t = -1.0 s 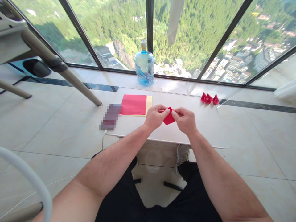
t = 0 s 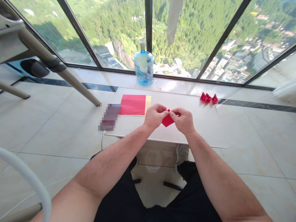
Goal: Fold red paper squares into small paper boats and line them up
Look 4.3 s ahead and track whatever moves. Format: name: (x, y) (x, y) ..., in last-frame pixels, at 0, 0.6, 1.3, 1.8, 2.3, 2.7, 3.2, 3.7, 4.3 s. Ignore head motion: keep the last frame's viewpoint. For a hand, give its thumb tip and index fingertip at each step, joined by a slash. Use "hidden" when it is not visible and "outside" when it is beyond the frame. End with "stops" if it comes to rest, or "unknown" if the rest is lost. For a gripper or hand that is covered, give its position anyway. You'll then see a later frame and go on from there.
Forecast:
partly folded red paper: (168, 119) (167, 120) (167, 120) (166, 119) (164, 115) (169, 118) (170, 125) (164, 105) (173, 111)
left hand: (169, 112)/(166, 110) (169, 111)/(167, 111) (170, 111)/(167, 109) (167, 110)/(165, 110) (163, 108)/(162, 108) (167, 111)/(165, 111) (165, 119)/(165, 119) (158, 109)/(158, 110) (166, 116)/(166, 117)
right hand: (171, 112)/(170, 114) (170, 112)/(170, 113) (170, 112)/(169, 112) (168, 114)/(168, 113) (169, 114)/(169, 115) (166, 114)/(169, 110) (166, 120)/(168, 114) (166, 118)/(175, 100) (173, 121)/(185, 99)

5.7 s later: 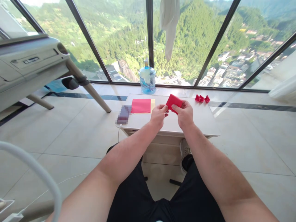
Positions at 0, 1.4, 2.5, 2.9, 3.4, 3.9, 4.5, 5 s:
partly folded red paper: (174, 103) (175, 103) (172, 103) (174, 107) (174, 108) (172, 105) (171, 109) (170, 111)
left hand: (170, 104)/(166, 107) (168, 107)/(167, 108) (165, 106)/(165, 107) (168, 108)/(167, 109) (171, 109)/(169, 106) (171, 106)/(168, 108) (167, 108)/(169, 110) (169, 111)/(165, 113)
right hand: (172, 105)/(177, 101) (170, 107)/(173, 105) (171, 110)/(174, 109) (171, 107)/(175, 106) (172, 108)/(174, 105) (170, 108)/(175, 102) (172, 109)/(172, 106) (170, 110)/(171, 110)

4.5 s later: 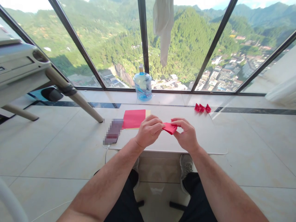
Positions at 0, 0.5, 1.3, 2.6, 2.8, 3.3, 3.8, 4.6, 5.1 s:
partly folded red paper: (169, 128) (169, 130) (171, 130) (167, 125) (168, 125) (168, 127) (151, 117) (160, 123) (164, 126)
left hand: (164, 127)/(167, 130) (168, 130)/(163, 132) (169, 131)/(164, 132) (167, 127)/(160, 129) (167, 127)/(160, 129) (168, 128)/(162, 130) (150, 119)/(147, 122) (159, 124)/(154, 126) (163, 127)/(157, 129)
right hand: (170, 128)/(170, 124) (168, 129)/(169, 128) (170, 124)/(171, 123) (173, 123)/(175, 124) (174, 123)/(175, 123) (174, 123)/(176, 123) (173, 122)/(174, 121) (167, 122)/(170, 120) (168, 122)/(170, 123)

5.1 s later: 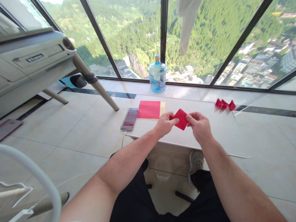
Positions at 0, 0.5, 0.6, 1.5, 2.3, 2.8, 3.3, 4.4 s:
partly folded red paper: (181, 119) (180, 115) (179, 113) (183, 115) (185, 117) (187, 118) (184, 116) (178, 111)
left hand: (181, 120)/(174, 121) (180, 116)/(175, 117) (180, 114)/(175, 115) (183, 117)/(178, 117) (186, 120)/(181, 119) (186, 120)/(181, 120) (183, 117)/(177, 119) (176, 112)/(176, 112)
right hand: (186, 115)/(188, 117) (185, 115)/(186, 115) (184, 115)/(185, 114) (189, 113)/(191, 112) (189, 112)/(188, 112) (193, 111)/(191, 114) (190, 114)/(189, 116) (181, 120)/(183, 111)

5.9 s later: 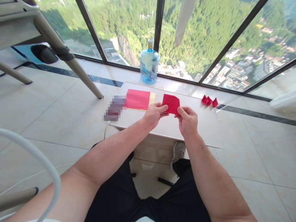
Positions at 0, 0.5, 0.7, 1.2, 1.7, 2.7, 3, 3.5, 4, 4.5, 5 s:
partly folded red paper: (171, 104) (172, 111) (173, 105) (172, 104) (175, 108) (176, 108) (175, 107) (174, 108) stops
left hand: (171, 106)/(168, 107) (172, 111)/(168, 105) (173, 111)/(168, 103) (168, 107)/(167, 97) (171, 109)/(169, 104) (167, 108)/(168, 105) (166, 106)/(167, 104) (167, 108)/(168, 105) (166, 109)/(164, 107) (173, 110)/(167, 107) (175, 111)/(169, 106)
right hand: (178, 107)/(178, 111) (176, 110)/(178, 110) (177, 108)/(181, 104) (178, 109)/(180, 102) (176, 111)/(176, 111) (177, 112)/(176, 110) (181, 113)/(177, 107) (181, 112)/(177, 108) (180, 113)/(177, 111) (176, 114)/(174, 113) (172, 111)/(172, 110)

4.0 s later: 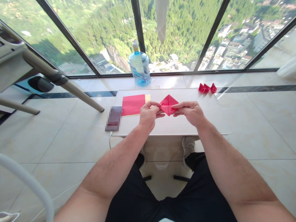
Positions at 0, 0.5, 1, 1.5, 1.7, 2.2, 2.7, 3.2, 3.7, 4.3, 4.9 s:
partly folded red paper: (169, 105) (166, 106) (167, 104) (168, 104) (169, 104) (169, 104) (165, 105) (163, 105) (162, 100) (169, 103) (171, 107)
left hand: (161, 107)/(159, 106) (168, 108)/(162, 105) (171, 108)/(164, 104) (168, 106)/(163, 105) (165, 104)/(162, 106) (163, 103)/(163, 105) (170, 107)/(167, 106) (168, 105)/(165, 104) (165, 105)/(166, 106) (163, 103)/(163, 104) (166, 108)/(165, 106)
right hand: (177, 108)/(173, 107) (172, 110)/(170, 109) (168, 108)/(168, 107) (169, 108)/(168, 106) (169, 107)/(169, 106) (170, 108)/(170, 106) (168, 109)/(167, 108) (170, 106)/(171, 108) (167, 105)/(168, 103) (173, 105)/(171, 106) (171, 108)/(169, 109)

